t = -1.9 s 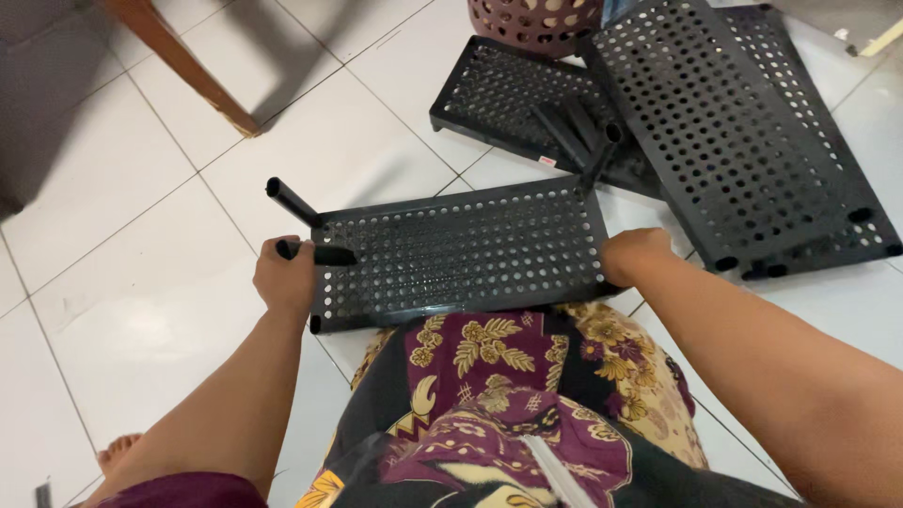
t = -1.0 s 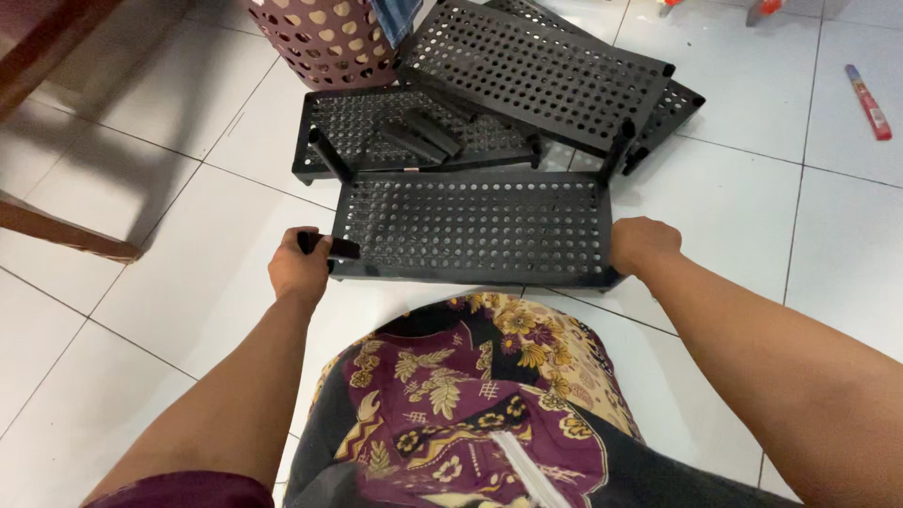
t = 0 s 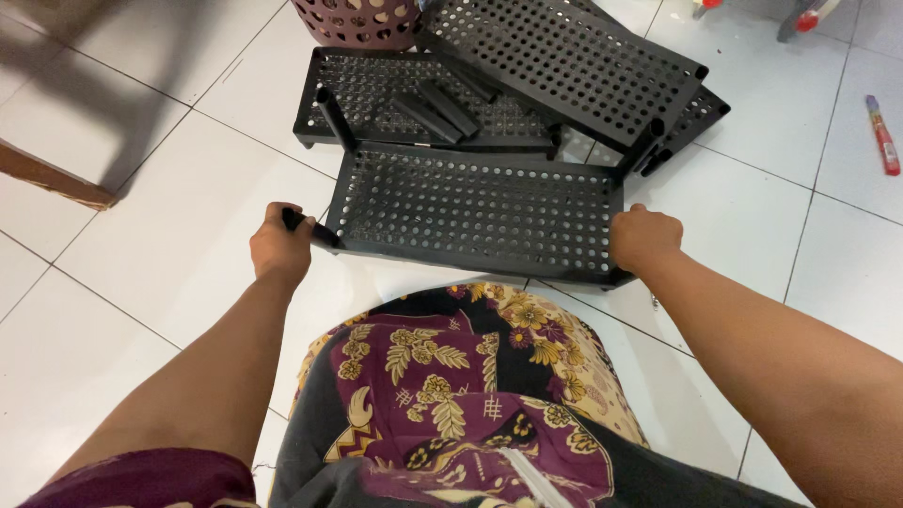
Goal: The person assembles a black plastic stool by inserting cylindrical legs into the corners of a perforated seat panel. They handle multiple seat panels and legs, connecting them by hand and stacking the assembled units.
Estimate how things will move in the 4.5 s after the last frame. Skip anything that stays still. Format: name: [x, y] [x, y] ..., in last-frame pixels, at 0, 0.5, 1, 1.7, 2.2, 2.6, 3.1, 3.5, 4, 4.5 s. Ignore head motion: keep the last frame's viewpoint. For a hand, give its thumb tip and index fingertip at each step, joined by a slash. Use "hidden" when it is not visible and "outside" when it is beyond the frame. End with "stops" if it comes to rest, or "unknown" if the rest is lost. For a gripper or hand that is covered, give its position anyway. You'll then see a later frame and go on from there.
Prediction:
black plastic tube leg: [310, 229] [313, 225] [307, 226] [293, 228] [296, 222] [301, 235] [314, 248] [318, 245] [324, 250] [321, 255]
black plastic tube leg: [618, 275] [618, 279] [619, 264] [653, 269] stops
left hand: [311, 221]/[296, 215] [311, 221]/[292, 215] [305, 221]/[285, 218] [296, 218]/[282, 220] [300, 213]/[286, 208] [304, 227]/[287, 226] [307, 226]/[306, 242] [294, 210]/[302, 233] [295, 203]/[300, 227] [323, 212]/[276, 173]
right hand: [627, 246]/[627, 237] [629, 254]/[629, 248] [635, 241]/[632, 246] [502, 273]/[487, 237] [501, 283]/[477, 247] [499, 281]/[480, 254] [505, 283]/[480, 263] [499, 285]/[477, 261] [500, 278]/[483, 263] [529, 294]/[515, 256]

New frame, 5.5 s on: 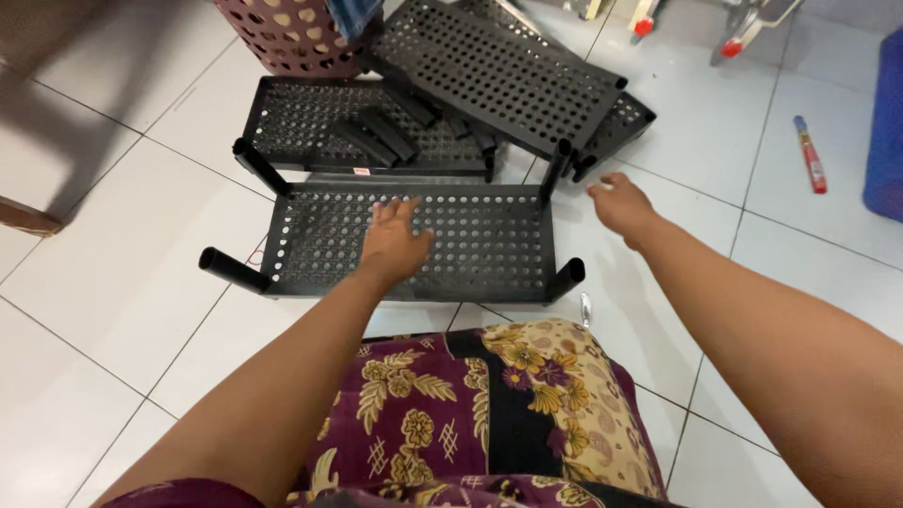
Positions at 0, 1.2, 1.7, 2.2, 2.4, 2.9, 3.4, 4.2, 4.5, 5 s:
black perforated panel with legs: [412, 243] [431, 261] stops
black perforated panel: [497, 73] [532, 49] [567, 37] [396, 102] [373, 136] [412, 175] [430, 189] [438, 205] [436, 220] [439, 226]
left hand: [431, 234]/[417, 196] [443, 214]/[437, 198] [421, 223]/[414, 213] [193, 206]/[230, 218] [115, 248]/[164, 225] [193, 246]/[218, 254] [223, 261]/[243, 263] [229, 270]/[249, 276] [242, 232]/[213, 215] [255, 212]/[245, 195]
right hand: [590, 186]/[598, 180] [632, 60]/[632, 69] [690, 79]/[674, 78] [639, 135]/[614, 129] [624, 155]/[599, 148] [630, 183]/[605, 173] [640, 206]/[617, 201] [656, 216]/[655, 221] [641, 225]/[639, 238] [650, 221]/[649, 240]

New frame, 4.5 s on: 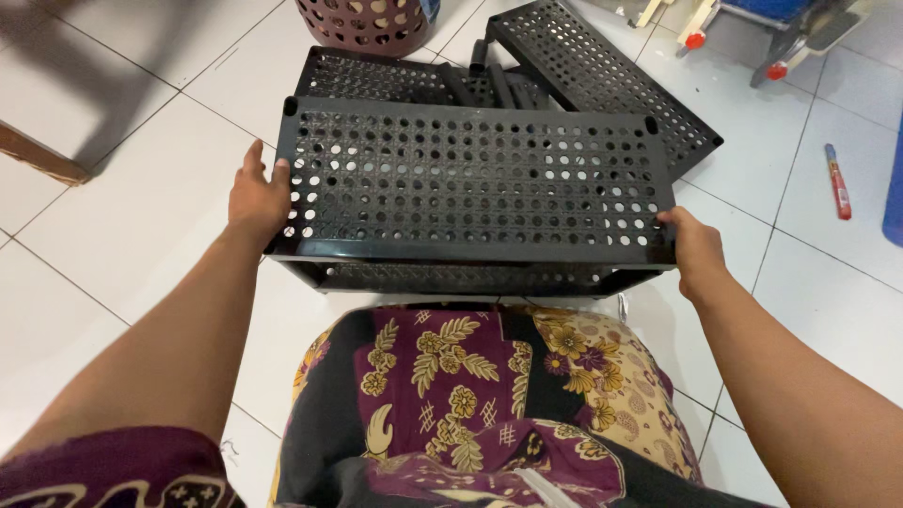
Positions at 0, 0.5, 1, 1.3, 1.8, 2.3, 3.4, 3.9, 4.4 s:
black perforated panel with legs: [466, 278] [466, 278] [466, 278] [466, 278] [450, 285] [411, 276] hidden hidden hidden
black perforated panel: [473, 179] [477, 184] [471, 178] [474, 178] [472, 186] [464, 168] [437, 197] [455, 203] [453, 187]
black plastic tube leg: [303, 272] [303, 272] [303, 272] [303, 272] [322, 298] hidden hidden hidden hidden
left hand: [281, 162]/[253, 143] [297, 144]/[286, 129] [291, 108]/[306, 129] [293, 111]/[304, 132] [292, 138]/[316, 158] [304, 191]/[312, 179] [311, 164]/[337, 162] [300, 151]/[335, 173] [283, 173]/[284, 206]
right hand: [666, 212]/[662, 226] [678, 206]/[672, 226] [683, 199]/[679, 225] [687, 199]/[680, 220] [663, 186]/[692, 194] [367, 95]/[374, 85] [303, 122]/[340, 143] [298, 139]/[323, 140] [334, 107]/[341, 103]

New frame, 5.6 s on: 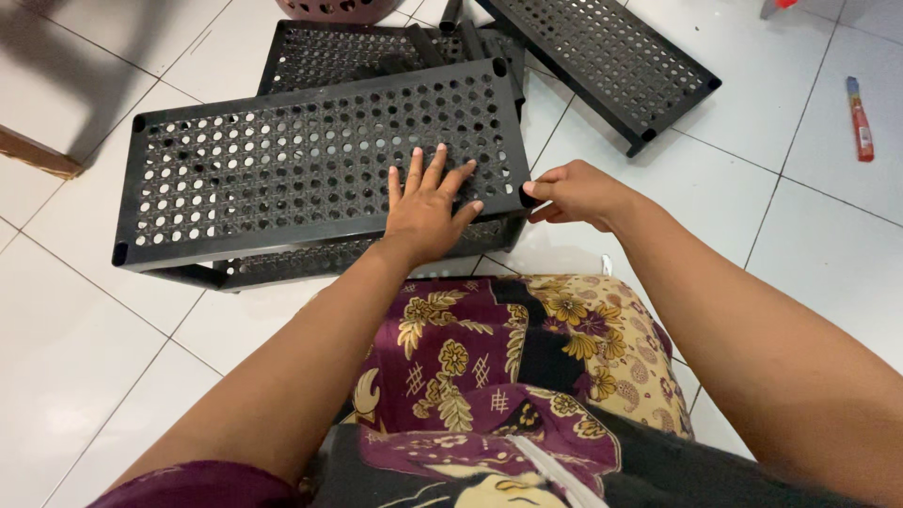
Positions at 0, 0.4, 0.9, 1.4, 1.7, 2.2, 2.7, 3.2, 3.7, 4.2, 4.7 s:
black perforated panel with legs: [360, 261] [346, 261] hidden hidden hidden [265, 312] [254, 285] [241, 285] [240, 275] [234, 274] [203, 328]
black perforated panel: [322, 162] [309, 165] [263, 210] [272, 217] [246, 225] [180, 221] [162, 231] [143, 239] [134, 234] [116, 231] [86, 278]
black plastic tube leg: [190, 275] [176, 269] hidden hidden hidden [35, 350] [72, 420] [69, 426] [65, 419] [59, 428] [57, 444]
black plastic tube leg: hidden hidden hidden hidden hidden [417, 268] [382, 193] [360, 192] [354, 186] [342, 179] hidden
left hand: [479, 208]/[471, 164] [454, 175]/[444, 145] [454, 129]/[445, 122] [477, 152]/[470, 149] [436, 135]/[413, 102] [239, 236]/[189, 203] [236, 247]/[172, 218] [232, 243]/[170, 219] [225, 240]/[165, 217] [196, 250]/[130, 235] [147, 279]/[111, 306]
right hand: [526, 188]/[526, 197] [506, 211]/[506, 219] [513, 238]/[509, 242] [531, 225]/[523, 217] [469, 255]/[480, 215] [399, 227]/[410, 153] [373, 134]/[370, 97] [357, 161]/[359, 104] [342, 159]/[342, 103] [310, 135]/[311, 110] [387, 125]/[383, 100]

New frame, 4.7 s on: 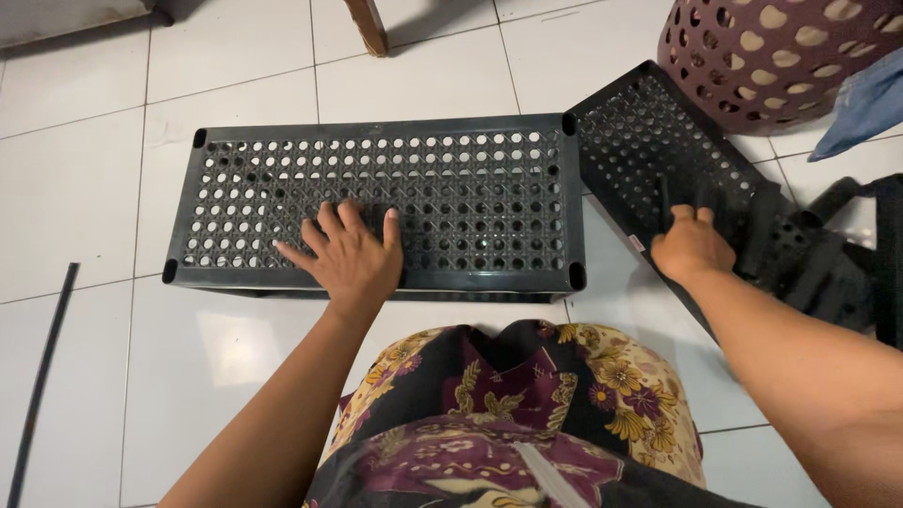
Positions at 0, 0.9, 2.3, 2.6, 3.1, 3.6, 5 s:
black perforated panel with legs: [409, 295] [409, 295] [409, 295] [409, 295] [409, 295] [409, 295] [447, 280]
black perforated panel: [378, 202] [378, 202] [378, 202] [378, 202] [378, 202] [378, 202] [297, 174]
black plastic tube leg: [250, 279] [233, 299] [233, 299] [233, 299] [233, 299] [233, 299] hidden
black plastic tube leg: hidden [677, 140] [576, 214] [588, 237] [593, 243] [590, 231] hidden
left hand: [389, 220]/[350, 211] [526, 254]/[500, 184] [595, 241]/[580, 199] [608, 241]/[592, 227] [605, 238]/[586, 220] [586, 258]/[562, 182] [412, 267]/[406, 259]
right hand: [660, 237]/[678, 210] [641, 156]/[638, 152] [582, 145]/[567, 173] [593, 140]/[590, 181] [596, 143]/[599, 181] [586, 141]/[579, 183] [501, 202]/[497, 201]

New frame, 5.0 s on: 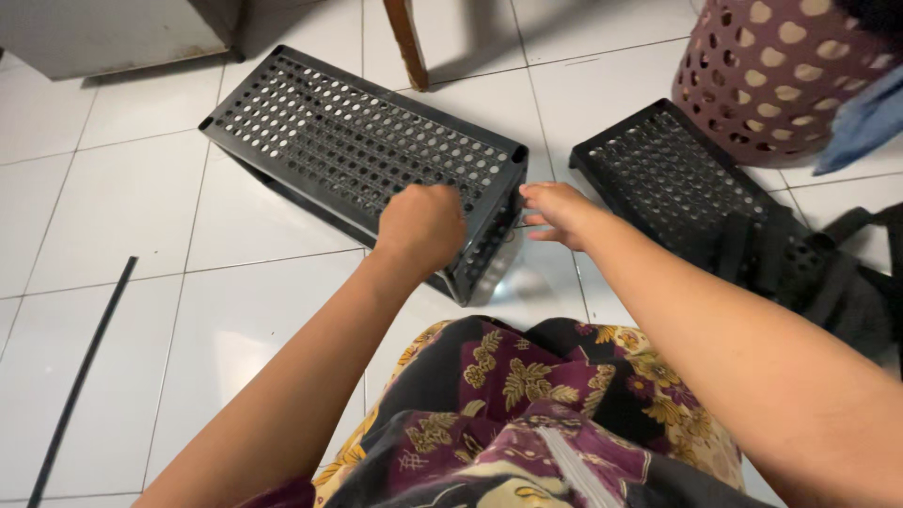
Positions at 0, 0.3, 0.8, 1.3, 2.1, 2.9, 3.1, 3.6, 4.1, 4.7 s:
black perforated panel with legs: [473, 261] [471, 269] [504, 279] [518, 266] stops
black perforated panel: [364, 141] [365, 138] [444, 126] [486, 124] [454, 117] stops
black plastic tube leg: [731, 247] [731, 247] [731, 247] [731, 247] [731, 247] [615, 154] stops
left hand: [455, 220]/[449, 216] [458, 234]/[458, 231] [485, 251]/[489, 247] [496, 237]/[477, 221] [566, 277]/[548, 179] [558, 235]/[543, 174] [591, 200]/[575, 149] [624, 175]/[603, 152] [630, 167]/[600, 155] [634, 170]/[600, 157]
right hand: [526, 190]/[521, 193] [517, 168]/[508, 177] [568, 195]/[549, 213] [617, 238]/[609, 243] [689, 264]/[734, 257] [594, 190]/[595, 170] [591, 194]/[590, 172] [598, 210]/[589, 181] [605, 209]/[613, 185] [607, 204]/[608, 180]

